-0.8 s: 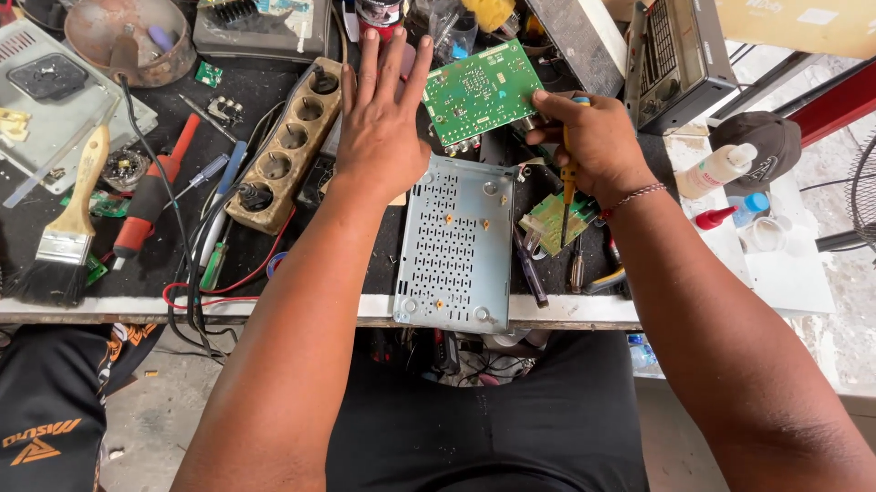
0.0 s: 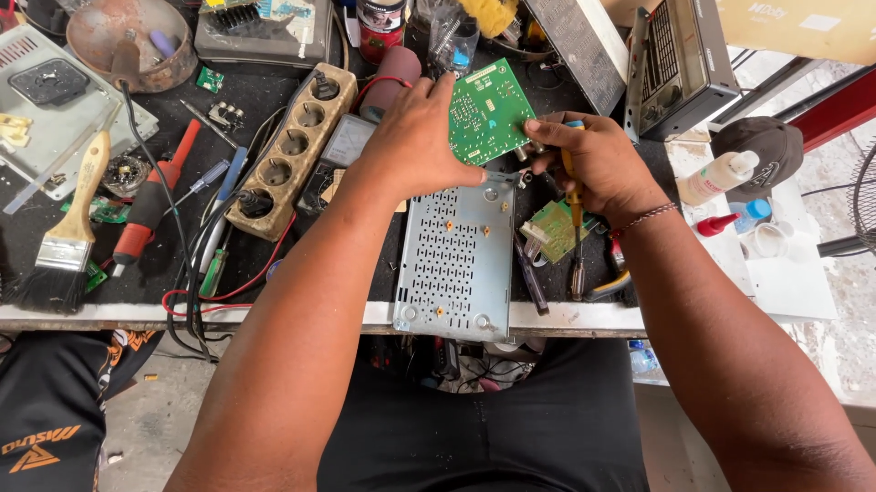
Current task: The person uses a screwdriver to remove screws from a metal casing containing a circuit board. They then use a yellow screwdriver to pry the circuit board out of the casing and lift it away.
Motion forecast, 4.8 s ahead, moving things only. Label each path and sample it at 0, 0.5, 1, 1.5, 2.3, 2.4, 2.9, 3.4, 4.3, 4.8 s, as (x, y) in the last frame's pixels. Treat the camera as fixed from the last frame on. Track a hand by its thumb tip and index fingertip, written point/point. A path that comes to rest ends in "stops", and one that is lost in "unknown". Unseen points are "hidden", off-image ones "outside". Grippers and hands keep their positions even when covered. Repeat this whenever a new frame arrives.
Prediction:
green circuit board: (482, 113) (493, 120) (478, 114) (479, 85) (501, 182) (542, 148) (647, 98) (628, 103) (680, 164) (715, 160)
yellow screwdriver with blue cap: (572, 189) (591, 155) (571, 136) (591, 132) (629, 217) (668, 209) (718, 195) (703, 202) (741, 275) (756, 285)
perforated metal casing: (456, 251) (456, 251) (456, 251) (456, 251) (456, 251) (456, 251) (456, 251) (456, 251) (460, 250) (471, 218)
left hand: (488, 183)/(447, 72) (485, 185)/(479, 72) (469, 176)/(463, 64) (481, 135)/(465, 67) (428, 138)/(536, 182) (423, 145)/(514, 201) (423, 265)/(423, 258) (417, 267)/(422, 255) (420, 334)/(421, 329) (384, 315)/(410, 306)
right hand: (527, 124)/(530, 137) (528, 79)/(532, 89) (510, 75)/(510, 67) (552, 41)/(533, 65) (576, 163)/(577, 166) (625, 133)/(618, 141) (689, 108)/(704, 99) (666, 122)/(678, 122) (724, 191)/(745, 207) (762, 196)/(780, 219)

